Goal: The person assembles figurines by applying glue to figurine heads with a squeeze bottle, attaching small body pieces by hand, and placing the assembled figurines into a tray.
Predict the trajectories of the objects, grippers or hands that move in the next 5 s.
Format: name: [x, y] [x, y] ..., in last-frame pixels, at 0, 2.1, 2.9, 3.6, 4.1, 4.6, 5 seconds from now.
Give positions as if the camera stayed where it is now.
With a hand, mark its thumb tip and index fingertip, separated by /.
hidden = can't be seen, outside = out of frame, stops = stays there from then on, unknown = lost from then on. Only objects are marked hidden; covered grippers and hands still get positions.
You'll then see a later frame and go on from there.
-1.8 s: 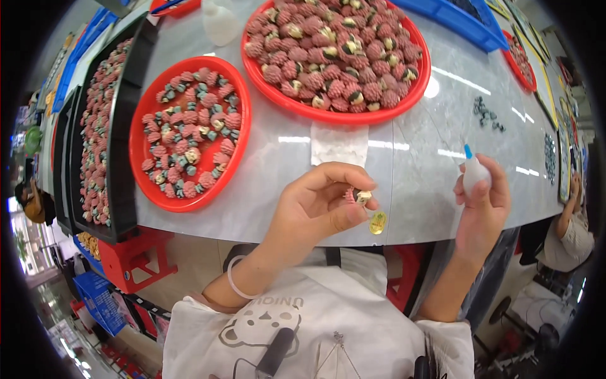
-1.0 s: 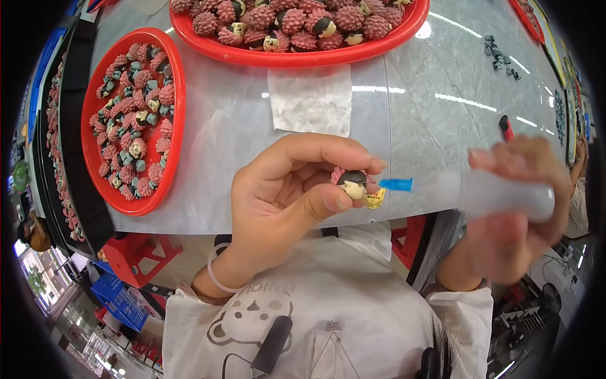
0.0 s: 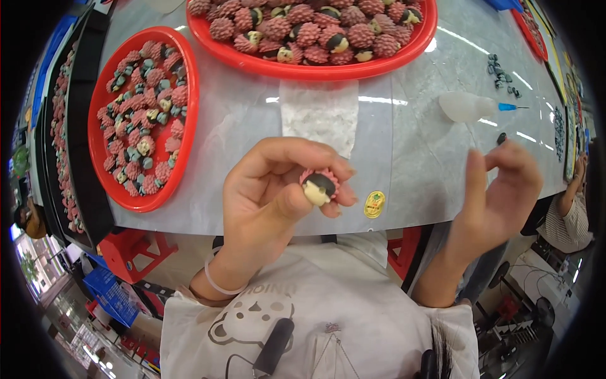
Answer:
pink-capped figurine head: [319, 186] [329, 182] [353, 202] [356, 203] [313, 191] hidden hidden
small gray-blue figurine body: hidden hidden [432, 189] [376, 205] [332, 198] hidden hidden
white paper tissue: [319, 114] [319, 114] [319, 114] [319, 114] [319, 114] [411, 169] [409, 165]
left hand: [309, 201]/[323, 154] [320, 192]/[322, 154] [341, 213]/[352, 166] [355, 230]/[347, 177] [329, 227]/[325, 163] [119, 160]/[102, 133] [117, 136]/[107, 110]
right hand: [452, 148]/[483, 130] [496, 84]/[496, 78] [439, 209]/[450, 167] [368, 221]/[393, 203] [355, 245]/[377, 192] [441, 184]/[441, 170] [426, 178]/[423, 168]

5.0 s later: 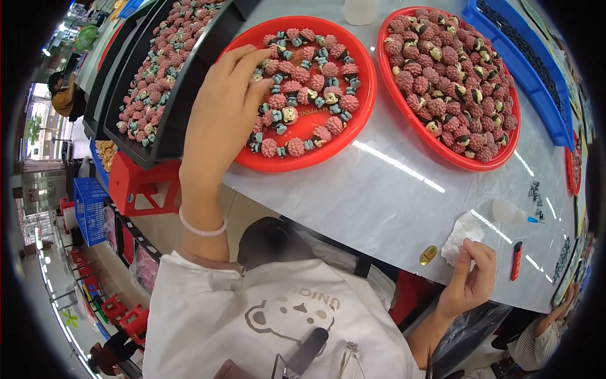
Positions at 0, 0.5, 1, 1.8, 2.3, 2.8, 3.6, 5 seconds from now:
assembled pink-capped figurine: hidden [277, 60] [288, 89] [272, 106] [286, 123] [318, 149] hidden hidden
left hand: [263, 82]/[266, 54] [278, 69]/[276, 49] [266, 76]/[298, 64] [230, 95]/[282, 78] [252, 125]/[305, 79] [272, 163]/[334, 108] [286, 121]/[288, 99] [291, 144]/[286, 99]

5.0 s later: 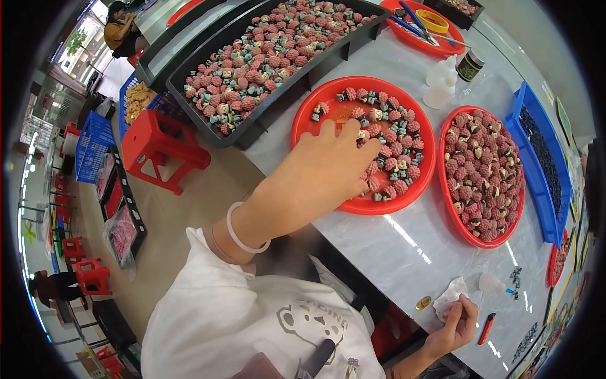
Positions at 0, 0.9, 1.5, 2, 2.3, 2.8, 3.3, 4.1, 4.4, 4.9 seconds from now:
glue squeeze bottle with blue needle tip: [492, 285] [492, 285] [492, 285] [492, 285] [492, 285] [491, 309] [486, 322] [475, 334] [502, 309] [493, 290]
pink-capped figurine head: hidden hidden hidden hidden [495, 189] [452, 290] [451, 292] [453, 292] [451, 293] [449, 297]
white paper tissue: [451, 298] [451, 298] [451, 299] [458, 272] stops
left hand: [356, 183]/[366, 146] [365, 163]/[377, 149] [391, 167]/[407, 135] [475, 176]/[478, 157] [489, 191]/[494, 180] [452, 295]/[457, 279] [457, 299]/[453, 282] [458, 294]/[454, 281] [457, 296]/[451, 283] [455, 300]/[448, 287]
right hand: [461, 305]/[463, 297] [461, 304]/[462, 297] [459, 306]/[460, 300] [444, 304]/[451, 291] [464, 327]/[469, 320] [489, 315]/[494, 296] [493, 337]/[494, 314] [484, 356]/[498, 331] [496, 323]/[509, 312] [519, 303]/[525, 298]

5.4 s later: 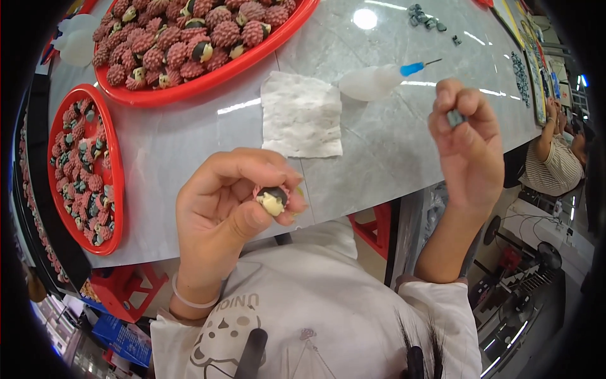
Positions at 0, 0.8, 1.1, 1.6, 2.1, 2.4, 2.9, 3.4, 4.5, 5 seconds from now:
glue squeeze bottle with blue needle tip: [371, 81] [371, 81] [371, 81] [371, 81] [371, 81] [365, 97] [444, 156] [424, 192] [377, 85] [377, 85]
pink-capped figurine head: [272, 199] [270, 210] [282, 205] [77, 173] hidden hidden hidden hidden hidden hidden
small gray-blue figurine body: [455, 117] [311, 205] [307, 203] [76, 192] hidden hidden hidden hidden hidden hidden
pink-capped figurine head: hidden hidden hidden hidden hidden [130, 61] [269, 186] [274, 197] [283, 197] [289, 193]
left hand: [262, 209]/[275, 170] [254, 236]/[265, 168] [276, 246]/[268, 179] [86, 185]/[78, 141] [134, 59]/[127, 37] [124, 72]/[136, 45] [264, 199]/[277, 158] [271, 215]/[277, 160] [274, 209]/[282, 172] [284, 204]/[289, 164]
right hand: [463, 132]/[457, 101] [312, 228]/[341, 192] [313, 208]/[326, 204] [427, 227]/[420, 174] [460, 114]/[458, 98] [375, 114]/[378, 77] [450, 196]/[445, 116] [434, 241]/[441, 146] [452, 43]/[453, 28] [489, 87]/[482, 65]

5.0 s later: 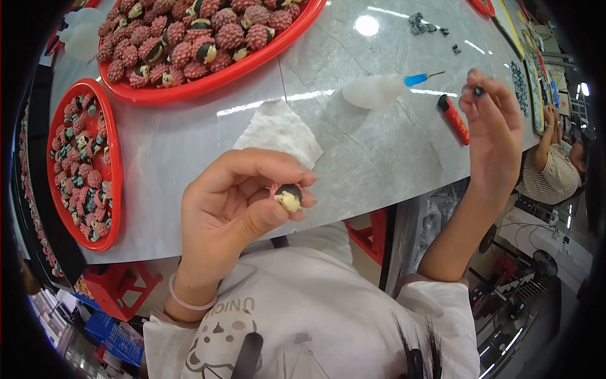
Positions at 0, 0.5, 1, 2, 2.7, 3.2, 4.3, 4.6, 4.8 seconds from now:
glue squeeze bottle with blue needle tip: [375, 91] [375, 91] [375, 91] [375, 91] [375, 91] [375, 91] [418, 156] [421, 190] [408, 198]
pink-capped figurine head: [287, 196] [288, 204] [288, 213] hidden hidden hidden hidden hidden hidden
small gray-blue figurine body: [478, 92] [384, 185] [316, 207] hidden hidden hidden hidden hidden hidden
pink-capped figurine head: hidden hidden hidden hidden hidden [120, 50] [271, 190] stops
left hand: [282, 206]/[287, 167] [279, 223]/[283, 166] [287, 237]/[283, 182] [84, 89]/[90, 62] [141, 68]/[142, 37] [127, 59]/[128, 35] [258, 199]/[277, 158] [264, 203]/[279, 159] [268, 203]/[282, 155]
right hand: [488, 95]/[481, 73] [388, 205]/[402, 154] [314, 225]/[337, 204] [416, 170]/[411, 141] [455, 142]/[451, 126] [450, 134]/[446, 116] [465, 178]/[427, 109] [441, 242]/[436, 142] [428, 234]/[441, 121]

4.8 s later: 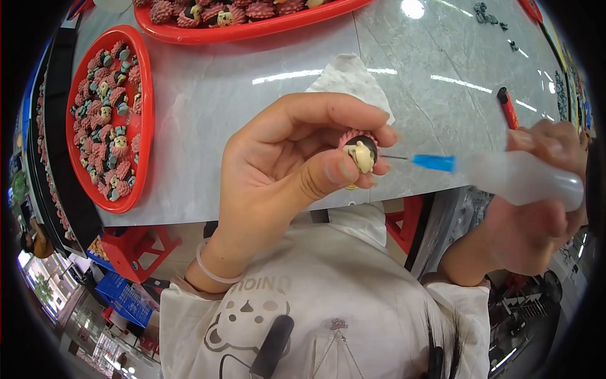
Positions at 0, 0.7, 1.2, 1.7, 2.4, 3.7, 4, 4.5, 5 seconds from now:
glue squeeze bottle with blue needle tip: [516, 178] [537, 163] [452, 65] [452, 65] [452, 65] [452, 65] [452, 65] [452, 65] [477, 128]
pink-capped figurine head: [359, 152] [355, 156] [361, 154] [355, 162] [367, 165] [365, 160] [124, 105] hidden hidden
small gray-blue figurine body: hidden hidden hidden hidden [508, 138] [392, 164] [120, 130] hidden hidden
left hand: [362, 162]/[362, 113] [362, 173]/[349, 102] [372, 179]/[350, 100] [353, 174]/[344, 119] [368, 169]/[361, 125] [375, 191]/[361, 121] [123, 135]/[131, 66] outside [299, 106]/[339, 110]
right hand: [519, 220]/[528, 111] [552, 208]/[548, 140] [467, 109]/[498, 82] [527, 116]/[532, 96] [521, 145]/[507, 111] [377, 176]/[410, 162] [461, 259]/[473, 168] [512, 124]/[516, 107] [482, 150]/[472, 93]

